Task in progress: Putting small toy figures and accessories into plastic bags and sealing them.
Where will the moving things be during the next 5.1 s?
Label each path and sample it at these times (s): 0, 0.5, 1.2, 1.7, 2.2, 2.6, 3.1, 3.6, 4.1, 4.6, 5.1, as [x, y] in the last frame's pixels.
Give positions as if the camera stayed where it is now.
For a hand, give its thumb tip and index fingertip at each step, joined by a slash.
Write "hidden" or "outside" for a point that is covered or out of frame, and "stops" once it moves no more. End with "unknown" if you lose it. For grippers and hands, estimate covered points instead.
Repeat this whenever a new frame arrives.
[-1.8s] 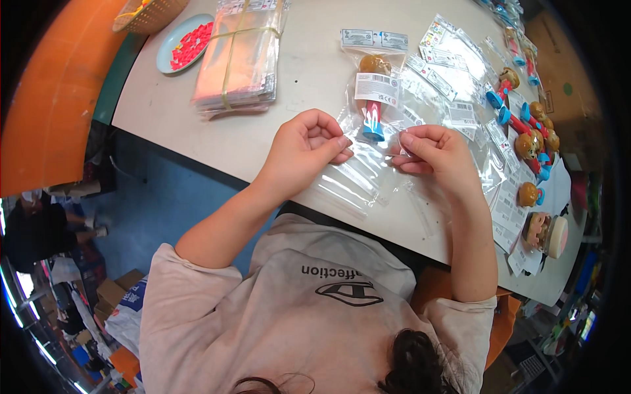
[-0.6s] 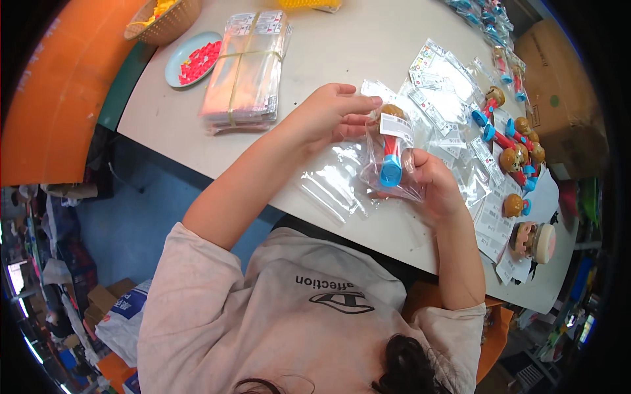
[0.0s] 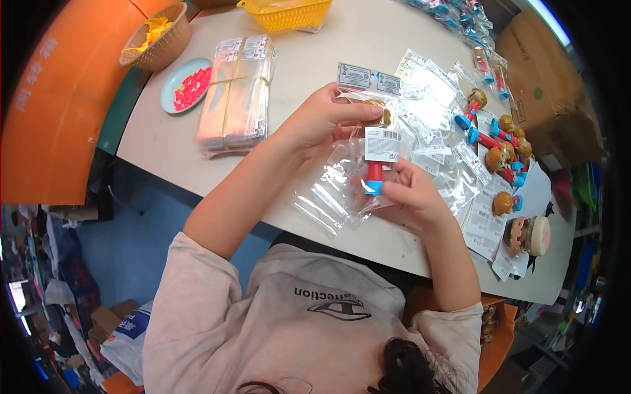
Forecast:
toy figure in clear bag: [376, 140] [378, 122] [373, 104] [350, 109] [342, 104] [338, 94] [333, 90] [329, 93] [339, 97] stops
left hand: [379, 112]/[378, 97] [377, 99]/[373, 83] [346, 94]/[347, 76] [341, 88]/[347, 78] [337, 85]/[339, 77] [328, 74]/[329, 64] [328, 74]/[320, 62] [332, 73]/[324, 65] [297, 62]/[325, 59] [301, 59]/[317, 58] [295, 63]/[320, 59]
right hand: [386, 180]/[364, 161] [376, 169]/[373, 151] [384, 144]/[376, 134] [371, 154]/[356, 137] [372, 155]/[365, 136] [379, 140]/[367, 144] [366, 135]/[353, 138] [338, 148]/[343, 137] [353, 136]/[351, 127] [364, 130]/[392, 113] [350, 132]/[364, 113]

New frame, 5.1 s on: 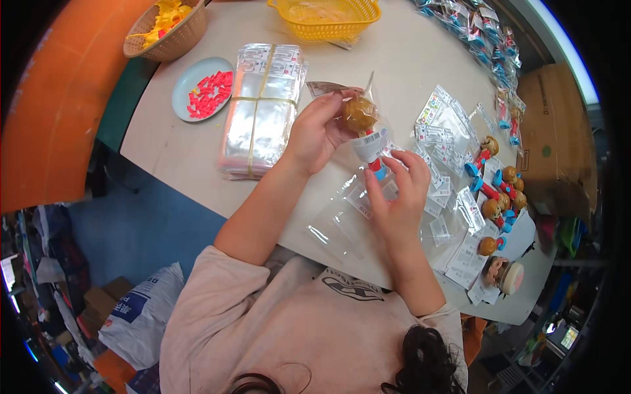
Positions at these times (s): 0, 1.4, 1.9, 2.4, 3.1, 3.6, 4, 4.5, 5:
toy figure in clear bag: [366, 136] [355, 143] [371, 134] [372, 133] [372, 136] [372, 140] [373, 144] [367, 153] [364, 135]
left hand: [329, 92]/[355, 92] [328, 90]/[340, 93] [358, 124]/[360, 100] [352, 119]/[359, 93] [355, 124]/[357, 94] [356, 113]/[359, 100] [349, 111]/[355, 103] [347, 104]/[383, 107] [328, 90]/[363, 96]
right hand: [371, 174]/[388, 159] [370, 178]/[377, 169] [383, 169]/[388, 157] [400, 165]/[383, 148] [384, 169]/[370, 159] [362, 179]/[373, 154] [364, 183]/[360, 166] [363, 187]/[351, 178] [360, 182]/[376, 159]

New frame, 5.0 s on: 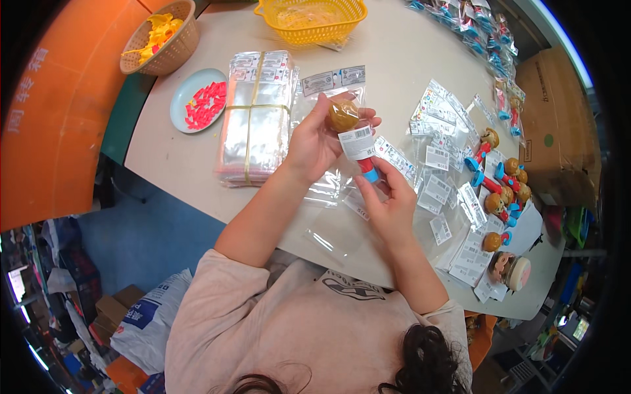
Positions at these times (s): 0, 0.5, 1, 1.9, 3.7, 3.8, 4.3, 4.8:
toy figure in clear bag: [353, 137] [353, 133] [360, 137] [499, 82] [480, 82] stops
clear plastic bag with printed header: hidden hidden hidden [319, 102] [330, 112] [332, 113] [400, 135] [437, 139]
left hand: [318, 94]/[354, 97] [323, 97]/[349, 93] [333, 102]/[357, 95] [322, 104]/[344, 96] [332, 140]/[322, 128] [332, 140]/[323, 126] [378, 125]/[392, 122] [418, 178]/[431, 155]
right hand: [357, 183]/[372, 159] [355, 184]/[372, 156] [374, 172]/[372, 152] [501, 96]/[500, 99] [385, 194]/[380, 184] [388, 191]/[382, 182] [421, 153]/[423, 136] [441, 165]/[415, 148]

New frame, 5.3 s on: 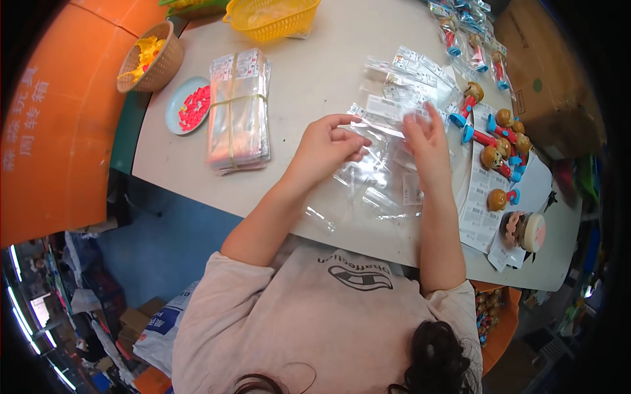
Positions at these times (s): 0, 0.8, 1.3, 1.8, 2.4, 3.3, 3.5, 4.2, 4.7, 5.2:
red and blue toy figure with brown head: [468, 102] [466, 103] [456, 103] [420, 142] [405, 181] [395, 175] [398, 165] [399, 151] [391, 147] [379, 159]
clear plastic bag with printed header: [385, 110] [406, 117] [369, 110] [335, 53] stops
clear plastic bag with barcode label: hidden hidden hidden hidden hidden [340, 110] [337, 110] [318, 95] stops
left hand: [366, 143]/[361, 124] [350, 153]/[365, 130] [376, 159]/[366, 150] [375, 168]/[376, 156] [374, 152]/[372, 151] [386, 141]/[382, 136] [390, 143]/[385, 126] [359, 147]/[352, 134] [350, 143]/[347, 135] [346, 141]/[339, 138]
right hand: [408, 117]/[418, 106] [460, 112]/[471, 121] [457, 118]/[470, 127] [431, 159]/[442, 154] [419, 203]/[426, 193] [402, 196]/[409, 183] [407, 188]/[415, 173] [415, 176]/[423, 161] [407, 173]/[415, 156] [394, 182]/[400, 165]

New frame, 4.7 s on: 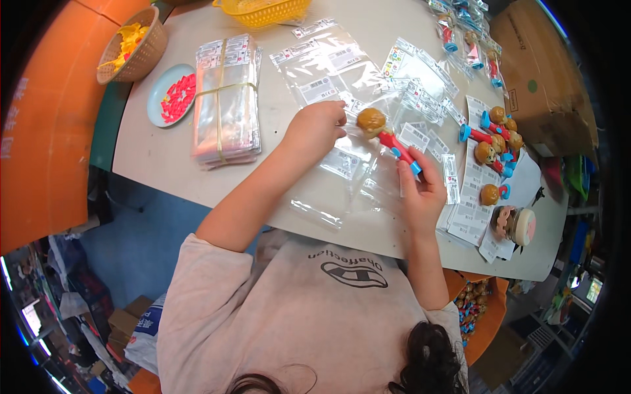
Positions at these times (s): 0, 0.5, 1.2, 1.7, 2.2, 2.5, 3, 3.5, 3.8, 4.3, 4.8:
red and blue toy figure with brown head: [388, 140] [375, 151] [371, 145] [394, 134] [364, 145] [375, 135] [373, 137] [368, 143] [386, 132] [374, 149] [352, 108]
clear plastic bag with barcode label: [314, 84] [313, 82] [310, 79] [307, 83] [307, 83] [306, 96] [316, 87] [302, 94] [329, 97] [321, 104] [339, 98]
left hand: [344, 134]/[340, 126] [339, 132]/[333, 129] [334, 119]/[332, 114] [338, 120]/[335, 115] [332, 111]/[329, 108] [342, 121]/[339, 118] [355, 115]/[351, 109] [362, 120]/[360, 109] [376, 134]/[375, 126] [371, 142]/[368, 137] [381, 143]/[381, 137]
right hand: [403, 166]/[411, 150] [390, 175]/[395, 158] [386, 171]/[392, 153] [399, 166]/[409, 148] [379, 168]/[379, 152] [383, 162]/[388, 146] [387, 170]/[390, 152] [386, 173]/[389, 157] [404, 155]/[409, 140] [388, 172]/[384, 154] [392, 141]/[402, 125]

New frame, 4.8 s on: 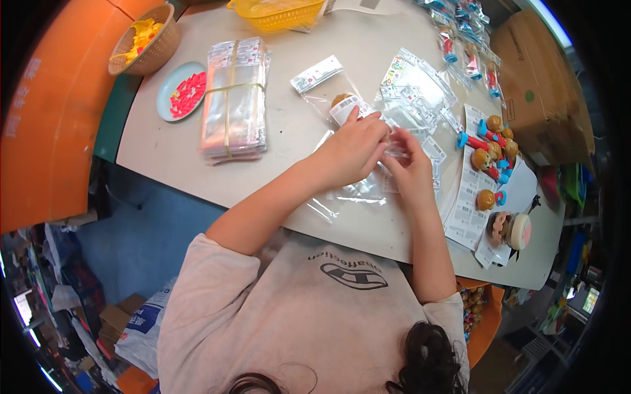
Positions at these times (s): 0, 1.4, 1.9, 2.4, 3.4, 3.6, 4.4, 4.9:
red and blue toy figure with brown head: [355, 113] [363, 110] [368, 116] [368, 117] [372, 117] [366, 116] [369, 113] [366, 120]
clear plastic bag with barcode label: [343, 103] [359, 107] [367, 112] [366, 113] [368, 112] [364, 113] [367, 111] [366, 117]
left hand: [381, 147]/[382, 141] [360, 150]/[361, 131] [373, 176]/[374, 170] [371, 177]/[371, 171] [366, 182]/[366, 174] [369, 178]/[364, 171] [354, 185]/[353, 181] outside/[267, 0]
right hand: [392, 147]/[402, 131] [382, 159]/[381, 155] [387, 161]/[377, 162] [389, 162]/[377, 163] [398, 154]/[388, 154] [389, 159]/[379, 160] [390, 155]/[381, 157] [383, 165]/[374, 168]

